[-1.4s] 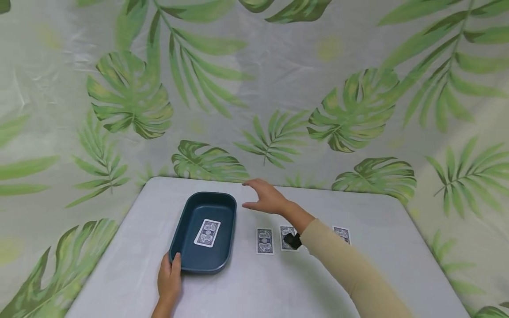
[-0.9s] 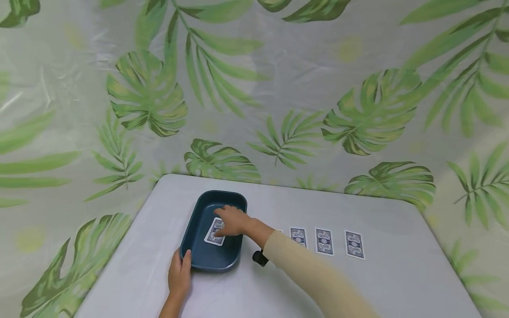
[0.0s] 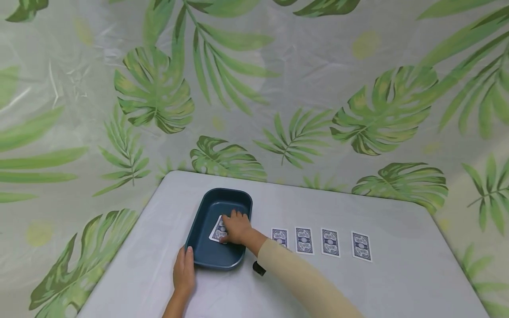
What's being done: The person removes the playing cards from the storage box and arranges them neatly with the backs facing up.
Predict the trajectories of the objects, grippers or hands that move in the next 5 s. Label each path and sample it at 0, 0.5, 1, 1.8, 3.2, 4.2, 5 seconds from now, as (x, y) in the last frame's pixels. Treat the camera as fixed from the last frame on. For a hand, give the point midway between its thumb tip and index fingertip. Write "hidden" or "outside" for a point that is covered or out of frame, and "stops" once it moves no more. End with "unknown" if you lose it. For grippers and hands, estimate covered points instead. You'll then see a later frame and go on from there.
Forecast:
blue-backed playing card: (220, 229) (220, 229) (220, 229) (218, 228) (243, 207) (393, 244) (397, 255)
right hand: (225, 227) (224, 232) (224, 231) (220, 230) (244, 208) (390, 245) (395, 257)

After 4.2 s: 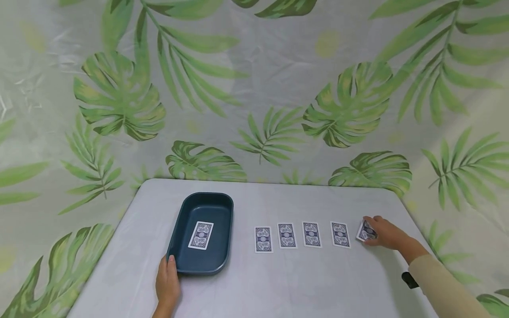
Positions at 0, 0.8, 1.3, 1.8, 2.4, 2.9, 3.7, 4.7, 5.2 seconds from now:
blue-backed playing card: (367, 230) (371, 240) stops
right hand: (365, 231) (369, 242) (370, 243) (369, 242) (309, 206) (229, 214) (199, 236) stops

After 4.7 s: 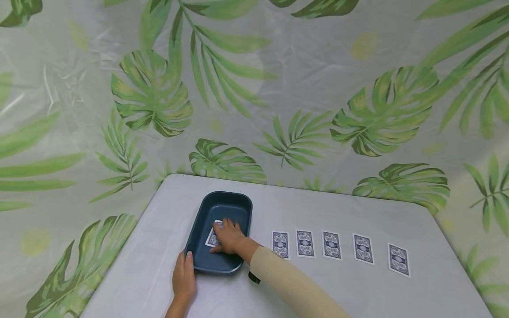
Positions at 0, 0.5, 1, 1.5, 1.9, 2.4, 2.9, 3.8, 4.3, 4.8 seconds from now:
blue-backed playing card: (215, 234) (215, 234) (214, 235) (213, 235) (214, 235) (214, 220) (285, 216) (439, 264) (438, 276) (436, 274)
right hand: (216, 236) (216, 235) (217, 235) (216, 233) (217, 232) (215, 223) (283, 221) (433, 265) (435, 276) (433, 274)

